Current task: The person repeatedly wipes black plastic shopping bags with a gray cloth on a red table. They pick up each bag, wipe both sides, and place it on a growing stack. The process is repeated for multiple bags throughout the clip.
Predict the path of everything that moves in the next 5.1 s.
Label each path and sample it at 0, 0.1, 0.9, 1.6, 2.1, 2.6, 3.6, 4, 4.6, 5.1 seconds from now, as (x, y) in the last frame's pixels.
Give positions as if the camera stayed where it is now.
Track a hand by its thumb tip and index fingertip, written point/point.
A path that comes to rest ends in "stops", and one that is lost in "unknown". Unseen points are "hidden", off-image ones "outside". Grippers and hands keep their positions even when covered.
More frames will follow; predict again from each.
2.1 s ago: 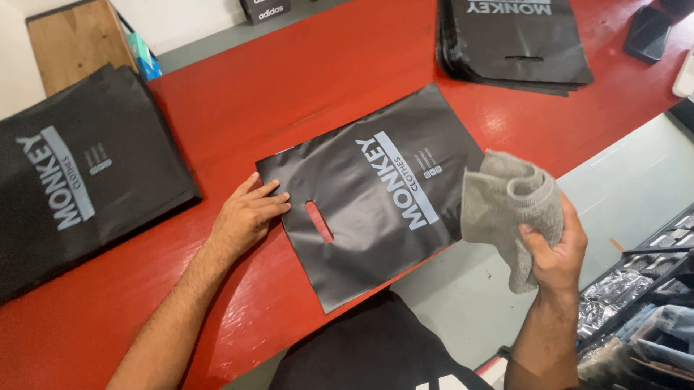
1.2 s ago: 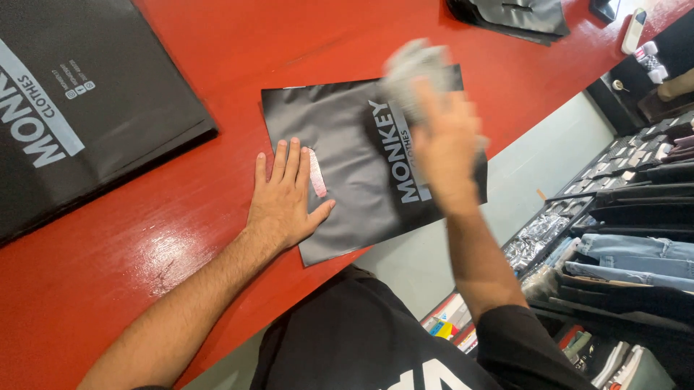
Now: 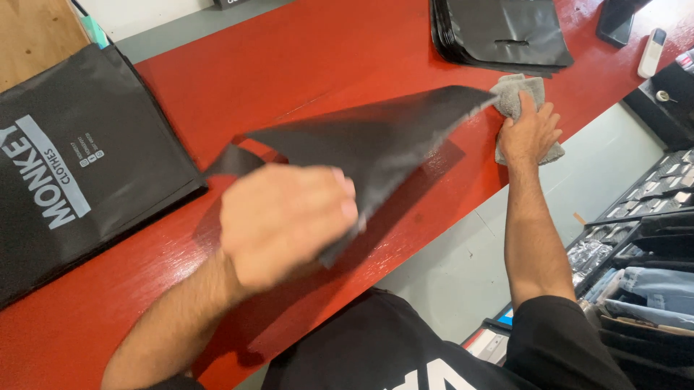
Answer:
gray cloth: (525, 114) (523, 115) (333, 35) (541, 164) (407, 98) outside (302, 207) (351, 89) (510, 108) (483, 132)
black plastic shopping bag: (363, 152) (345, 183) (326, 235) (332, 219) (327, 220) (323, 222) (346, 184) (340, 197) (348, 182) (294, 224)
left hand: (337, 215)/(346, 212) (351, 297)/(350, 293) (279, 335)/(299, 298) (259, 333)/(300, 278) (284, 308)/(294, 280) (295, 314)/(292, 294) (295, 292)/(317, 244) (285, 287)/(317, 243) (280, 270)/(314, 249) (119, 292)/(159, 313)
right hand: (513, 122)/(521, 96) (514, 124)/(521, 97) (324, 39)/(324, 12) (560, 179)/(539, 165) (411, 97)/(414, 74) outside (318, 222)/(287, 198) (364, 119)/(342, 90) (505, 122)/(508, 80) (402, 175)/(389, 156)

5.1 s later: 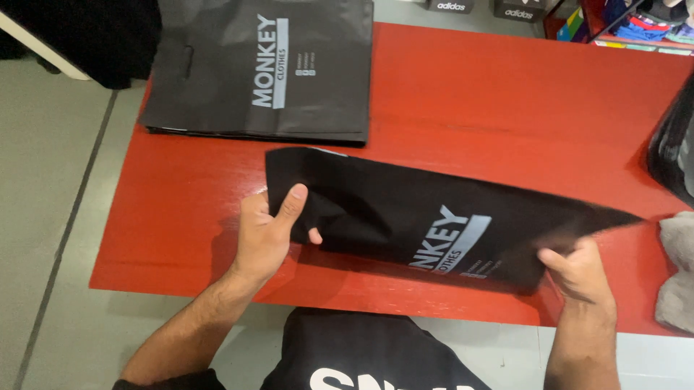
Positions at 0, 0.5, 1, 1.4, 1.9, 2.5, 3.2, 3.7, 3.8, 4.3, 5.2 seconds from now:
black plastic shopping bag: (434, 225) (341, 148) (292, 81) (294, 84) (297, 86) (297, 84) (299, 85) (302, 86) (305, 88) (304, 87) (298, 84)
left hand: (302, 186)/(309, 219) (174, 123)/(180, 114) (161, 36)/(157, 29) (169, 45)/(162, 37) (168, 46)/(164, 46) (170, 49)/(165, 47) (172, 49)/(166, 46) (171, 42)/(164, 37) (173, 44)/(167, 38) (163, 36)/(157, 32) (175, 132)/(164, 93)
right hand: (548, 251)/(541, 225) (412, 105)/(409, 104) (358, 43)/(367, 39) (353, 53)/(362, 43) (350, 45)/(363, 41) (355, 43)/(364, 44) (354, 44)/(364, 39) (370, 51)/(373, 53) (372, 53)/(374, 55) (365, 41)/(375, 42) (332, 143)/(341, 109)

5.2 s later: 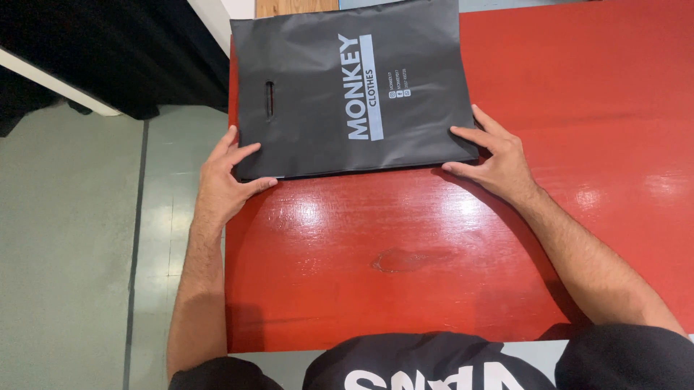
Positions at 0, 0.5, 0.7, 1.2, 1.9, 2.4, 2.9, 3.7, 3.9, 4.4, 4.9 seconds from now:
gray cloth: hidden hidden hidden hidden outside outside outside outside outside outside (619, 133)
black plastic shopping bag: (352, 91) (350, 91) (350, 91) (348, 90) (308, 89) stops
black plastic shopping bag: hidden hidden hidden hidden outside outside outside outside outside (638, 214) (637, 218)
left hand: (276, 184)/(258, 144) (282, 188)/(252, 138) (283, 185)/(241, 126) (281, 186)/(232, 130) (681, 146)/outside outside outside (636, 229)/(626, 239) (564, 254)/(555, 263) (504, 253)/(514, 254) (498, 249)/(519, 250)
right hand: (445, 168)/(453, 129) (446, 166)/(459, 121) (445, 167)/(466, 112) (450, 173)/(477, 112) outside outside outside outside outside outside (622, 154)/(610, 125)

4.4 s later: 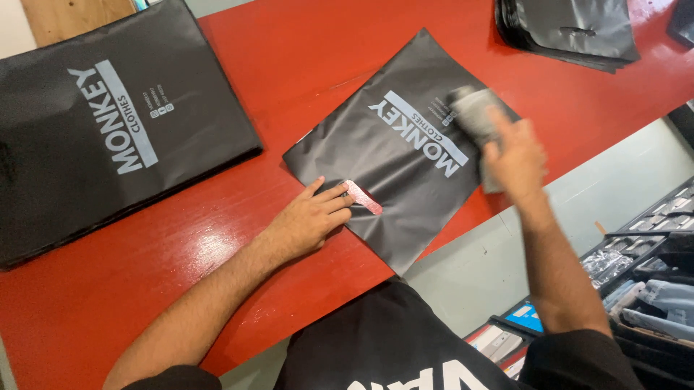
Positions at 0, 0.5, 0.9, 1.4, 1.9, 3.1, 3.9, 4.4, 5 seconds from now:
gray cloth: (484, 128) (379, 83) (521, 62) outside (670, 102) (399, 181) (460, 68) (617, 88) (594, 95)
black plastic shopping bag: (399, 149) (400, 153) (411, 147) (451, 67) (374, 54) (425, 159) (405, 176) (410, 171) (387, 217)
left hand: (335, 223)/(341, 220) (327, 222)/(343, 216) (351, 210)/(349, 217) (330, 11)/(337, 20) (299, 107)/(305, 112) (376, 209)/(354, 154) (366, 190)/(326, 149) (317, 168)/(295, 166) (265, 219)/(254, 214)
right hand: (492, 149)/(491, 117) (391, 102)/(371, 81) (533, 75)/(541, 35) (693, 151)/outside (658, 130)/outside (423, 217)/(403, 193) (451, 90)/(441, 70) (544, 115)/(554, 80) (455, 111)/(455, 109)

